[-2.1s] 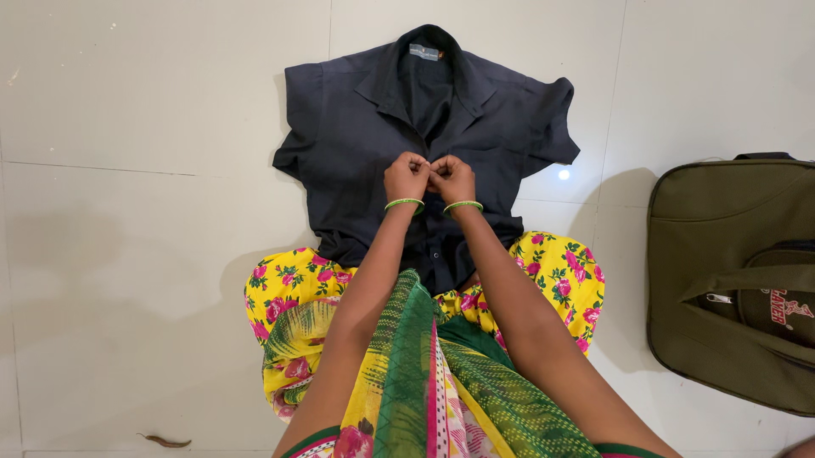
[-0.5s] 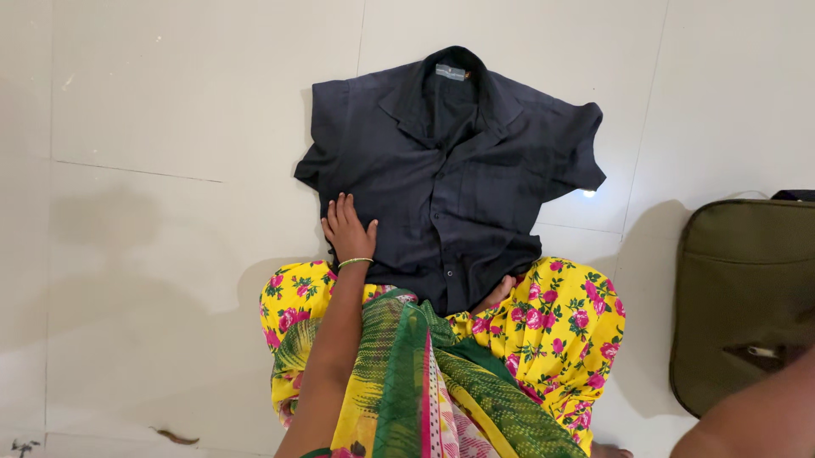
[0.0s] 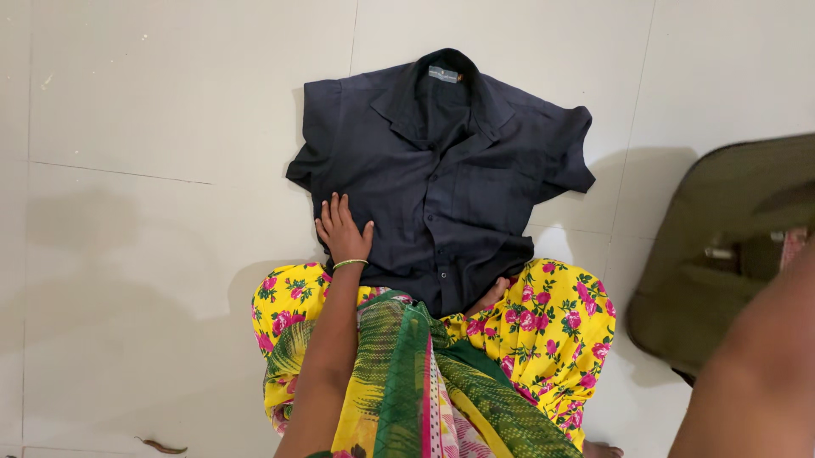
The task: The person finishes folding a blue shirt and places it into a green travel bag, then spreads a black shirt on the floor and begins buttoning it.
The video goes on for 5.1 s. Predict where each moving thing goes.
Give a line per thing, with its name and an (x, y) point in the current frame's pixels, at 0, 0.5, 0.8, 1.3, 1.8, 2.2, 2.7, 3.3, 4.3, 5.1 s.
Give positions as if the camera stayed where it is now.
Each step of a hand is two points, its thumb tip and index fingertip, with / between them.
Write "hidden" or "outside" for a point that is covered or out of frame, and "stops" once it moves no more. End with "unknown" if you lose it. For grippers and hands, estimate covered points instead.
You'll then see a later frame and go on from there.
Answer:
black button-up shirt: (436, 178) (436, 178) (437, 190) (436, 193) (430, 200) stops
left hand: (371, 223)/(343, 196) (378, 229)/(351, 200) (432, 237)/(417, 191) (409, 237)/(381, 199) (409, 234)/(381, 184) (420, 224)/(408, 190) (413, 185)/(409, 177) (420, 183)/(415, 181) (437, 185)/(436, 181) (440, 186)/(440, 182)

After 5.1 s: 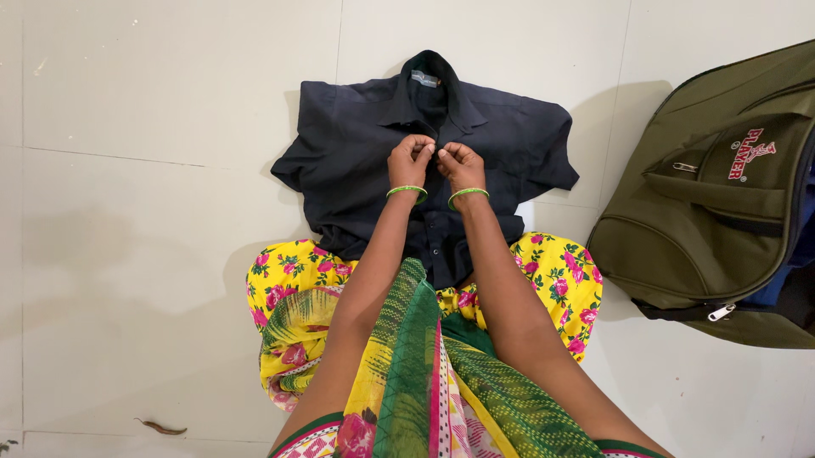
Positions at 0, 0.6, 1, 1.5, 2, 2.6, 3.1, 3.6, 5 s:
black button-up shirt: (427, 165) (426, 164) (426, 164) (426, 164) (426, 164) (427, 164) (425, 165) (426, 156) (427, 182)
left hand: (431, 146)/(431, 143) (434, 148)/(433, 145) (440, 149)/(432, 147) (433, 145)/(425, 146) (430, 147)/(417, 137) (395, 170)/(386, 153) (382, 138)/(383, 130) (401, 120)/(393, 113) (435, 146)/(433, 142)
right hand: (441, 152)/(443, 149) (439, 154)/(443, 152) (438, 152)/(440, 153) (436, 156)/(438, 152) (438, 155)/(441, 152) (467, 180)/(470, 164) (466, 142)/(474, 136) (459, 131)/(468, 133) (443, 153)/(447, 150)

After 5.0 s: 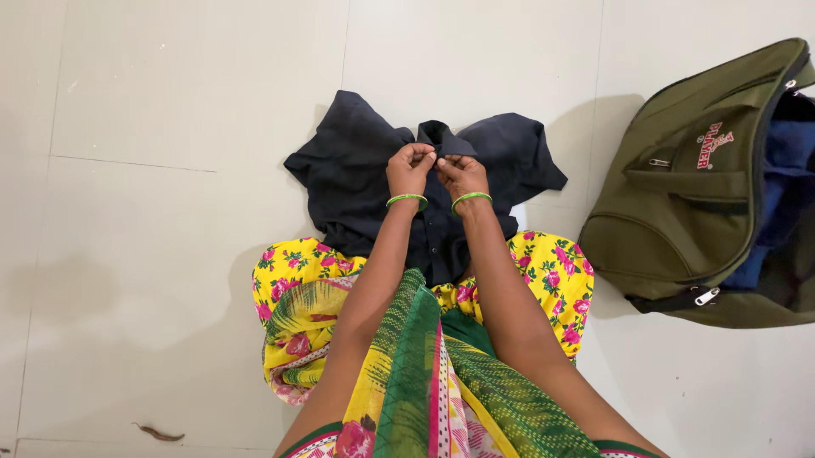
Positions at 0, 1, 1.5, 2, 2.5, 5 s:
black button-up shirt: (425, 188) (426, 191) (426, 191) (427, 193) (426, 191) (443, 42)
left hand: (432, 153)/(431, 149) (440, 169)/(436, 157) (437, 167)/(435, 161) (435, 170)/(433, 166) (383, 163)/(379, 151) outside
right hand: (440, 160)/(445, 157) (447, 165)/(448, 163) (444, 165)/(444, 163) (444, 171)/(447, 165) (483, 163)/(492, 155) (493, 174)/(483, 171)

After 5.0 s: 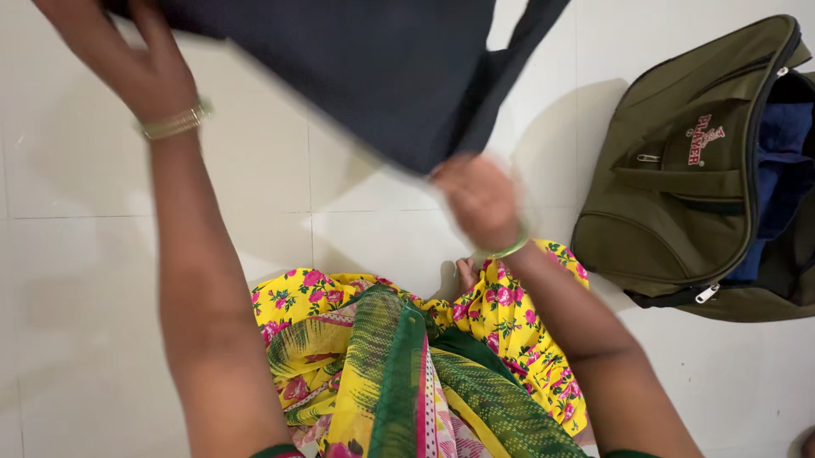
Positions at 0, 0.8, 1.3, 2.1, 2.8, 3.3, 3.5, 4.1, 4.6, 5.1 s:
black button-up shirt: (395, 57) (355, 126) (360, 128) (377, 126) (376, 152) (376, 154) (377, 152) (379, 151) (376, 154) (387, 142)
left hand: outside (363, 167)/(346, 138) (365, 157)/(362, 155) (288, 140)/(279, 128) (217, 292)/(202, 289) (302, 252)/(252, 233) (296, 255)/(245, 237) (295, 254)/(249, 242) (279, 258)/(268, 250) (243, 217)/(235, 218)
right hand: (453, 183)/(442, 180) (433, 177)/(409, 159) (451, 163)/(439, 148) (527, 187)/(523, 187) (533, 209)/(548, 194) (518, 230)/(531, 221) (524, 222)/(532, 218) (529, 176)/(535, 171) (535, 236)/(542, 228) (602, 189)/(607, 183)

